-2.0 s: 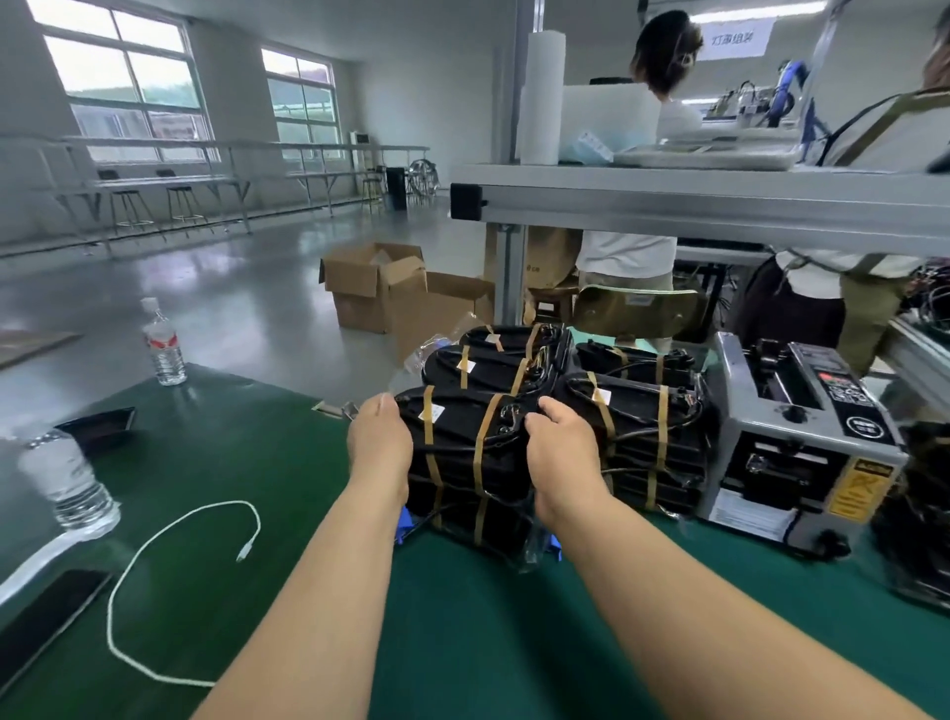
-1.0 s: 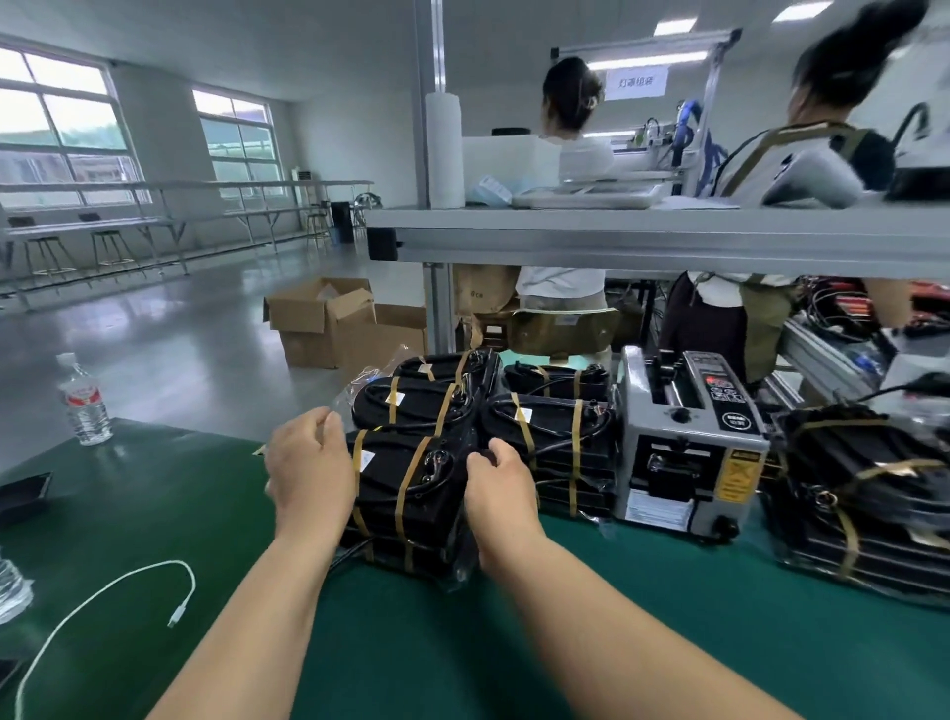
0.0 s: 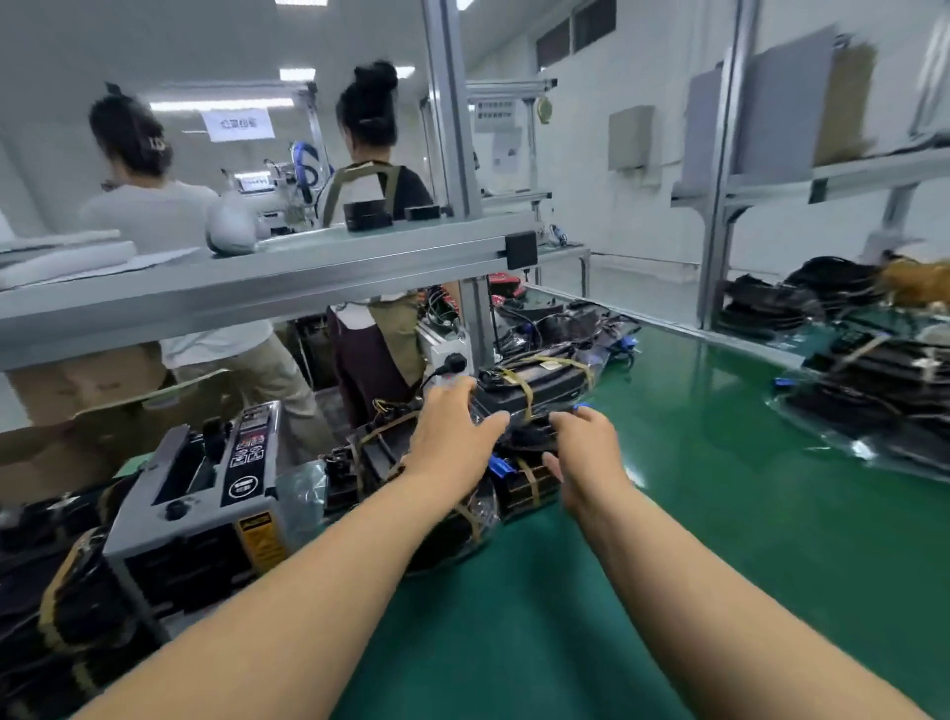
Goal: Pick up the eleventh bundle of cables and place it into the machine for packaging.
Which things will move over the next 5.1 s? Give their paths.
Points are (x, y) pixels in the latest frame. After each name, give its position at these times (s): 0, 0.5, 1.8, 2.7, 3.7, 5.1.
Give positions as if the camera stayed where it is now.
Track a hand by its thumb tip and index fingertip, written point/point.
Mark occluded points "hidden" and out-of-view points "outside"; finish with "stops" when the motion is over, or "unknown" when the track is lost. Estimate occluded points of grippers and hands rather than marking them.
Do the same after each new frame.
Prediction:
black and red taped cable bundle with blue connector: (534, 389) (548, 383) outside outside (261, 671) (235, 711)
left hand: (505, 409)/(475, 376) (515, 429)/(511, 372) outside/(196, 600) (25, 639)/(98, 642) (185, 565)/(167, 579) (187, 650)/(185, 682)
right hand: (544, 425)/(558, 407) (549, 413)/(550, 421) outside/(216, 650) outside/(166, 691) outside/(254, 615) outside/(227, 645)

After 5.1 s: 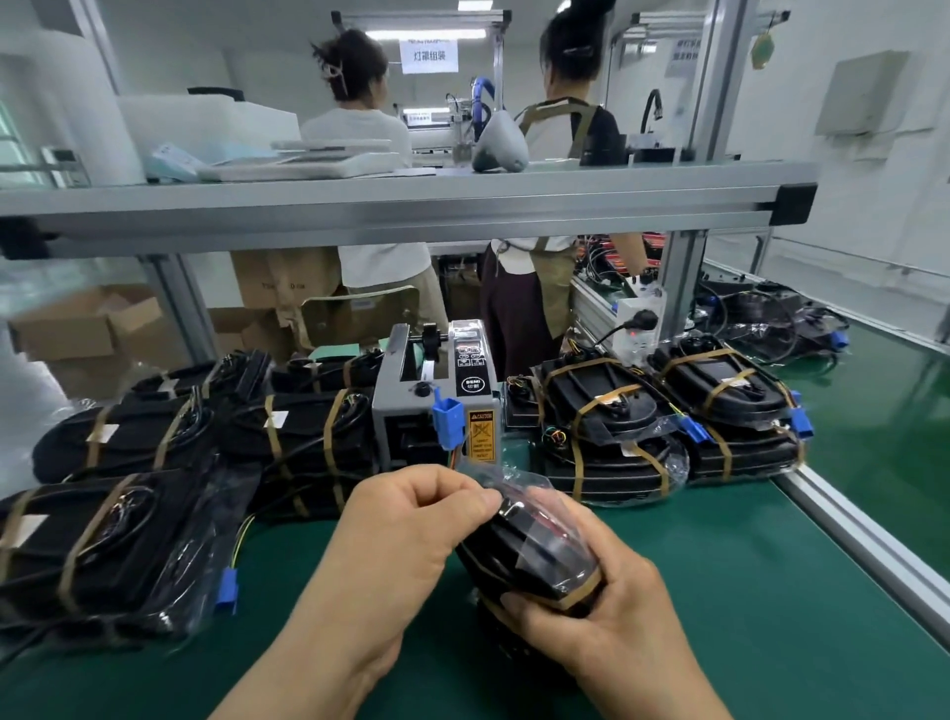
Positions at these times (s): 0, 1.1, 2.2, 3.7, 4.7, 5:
black and red taped cable bundle with blue connector: (527, 552) (531, 552) (524, 555) (531, 530) (540, 538) (546, 537)
left hand: (497, 493)/(501, 515) (504, 496)/(496, 508) (491, 484)/(490, 491) (515, 632)/(543, 620) (459, 441)/(459, 450) (554, 522)/(548, 539)
right hand: (504, 611)/(513, 501) (504, 611)/(513, 501) (498, 624)/(506, 506) (538, 606)/(569, 528) (545, 601)/(566, 518) (537, 592)/(556, 519)

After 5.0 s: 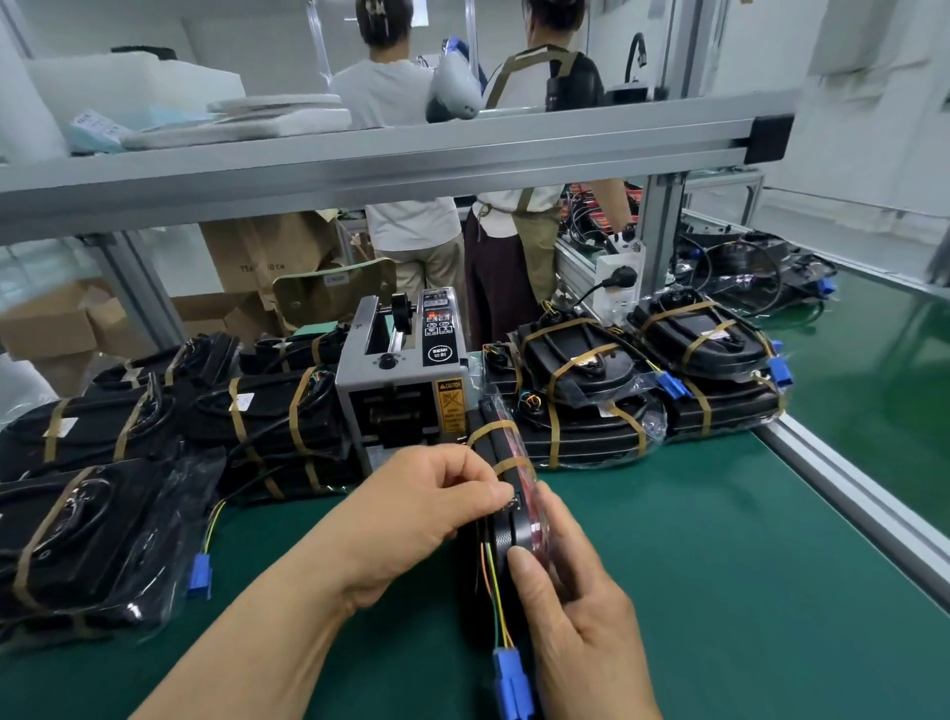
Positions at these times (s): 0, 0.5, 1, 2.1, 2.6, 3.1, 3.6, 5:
black and red taped cable bundle with blue connector: (508, 505) (507, 503) (505, 504) (505, 497) hidden hidden hidden (501, 553)
left hand: (515, 489)/(508, 506) (517, 486)/(507, 501) (517, 489)/(497, 507) (519, 480)/(503, 465) unknown
right hand: (503, 559)/(516, 485) (500, 559)/(516, 475) (499, 559)/(519, 477) (485, 570)/(522, 482) unknown

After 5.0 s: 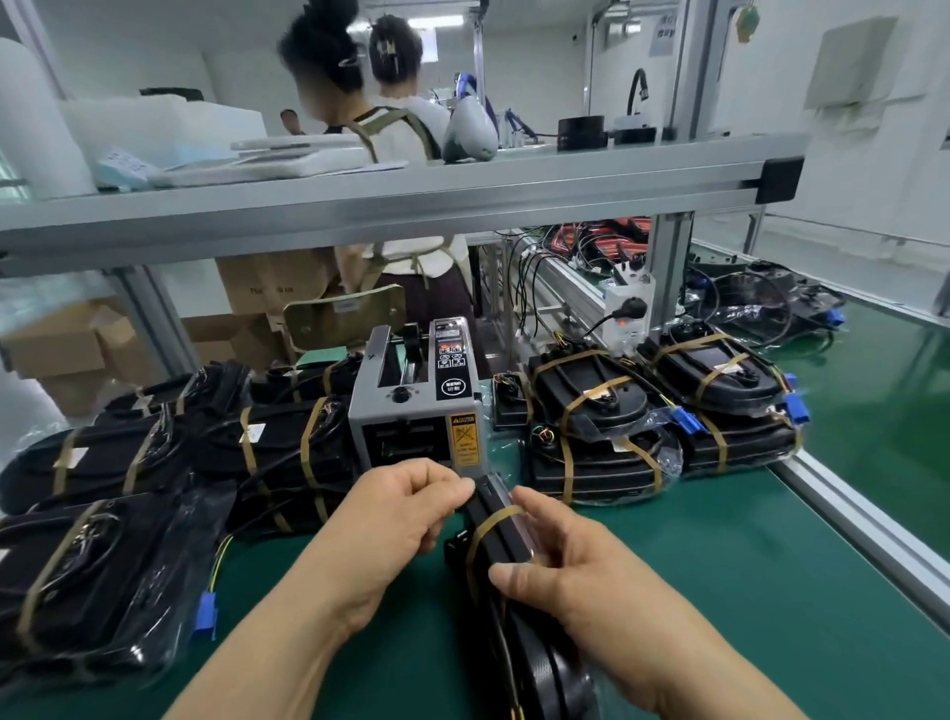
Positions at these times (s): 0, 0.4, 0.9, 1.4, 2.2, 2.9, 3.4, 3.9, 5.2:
black and red taped cable bundle with blue connector: (520, 601) (518, 603) (533, 618) (524, 626) (513, 612) (513, 611) (514, 611) (516, 609) (549, 525)
left hand: (473, 481)/(464, 509) (476, 478)/(480, 496) (499, 506)/(492, 517) (514, 517)/(501, 536) (465, 473)/(468, 492) (483, 482)/(486, 489) (484, 486)/(479, 482) (480, 472)/(480, 483) (402, 443)/(409, 457)
right hand: (487, 582)/(503, 484) (483, 576)/(503, 482) (490, 556)/(491, 522) (494, 541)/(495, 559) (481, 555)/(513, 501) (486, 552)/(512, 509) (486, 552)/(510, 510) (490, 552)/(511, 512) (521, 551)/(545, 448)

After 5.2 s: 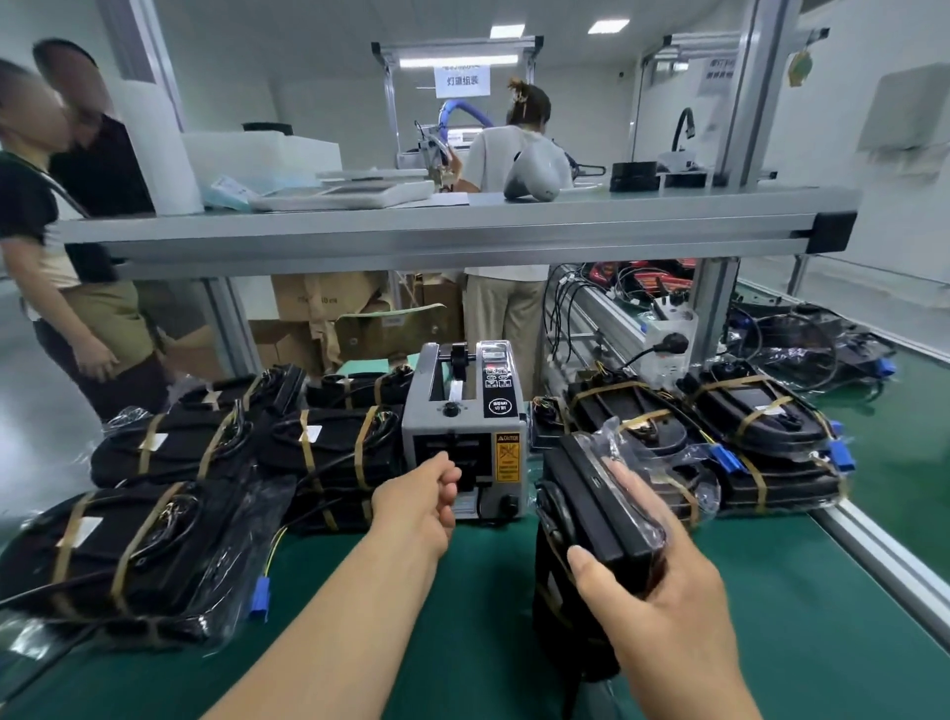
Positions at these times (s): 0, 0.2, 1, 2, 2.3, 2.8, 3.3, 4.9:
black and red taped cable bundle with blue connector: (594, 542) (593, 540) (597, 559) (595, 558) (595, 558) (605, 564) (600, 566) hidden
left hand: (447, 455)/(455, 469) (453, 454)/(452, 458) (579, 504)/(576, 521) (588, 504)/(571, 519) (596, 512)/(556, 508) (605, 536)/(560, 504) (578, 523)/(532, 468) unknown
right hand: (564, 565)/(594, 470) (565, 582)/(586, 479) (575, 627)/(577, 506) (566, 633)/(574, 505) (566, 636)/(571, 508) (571, 633)/(580, 510) (574, 640)/(591, 507) unknown

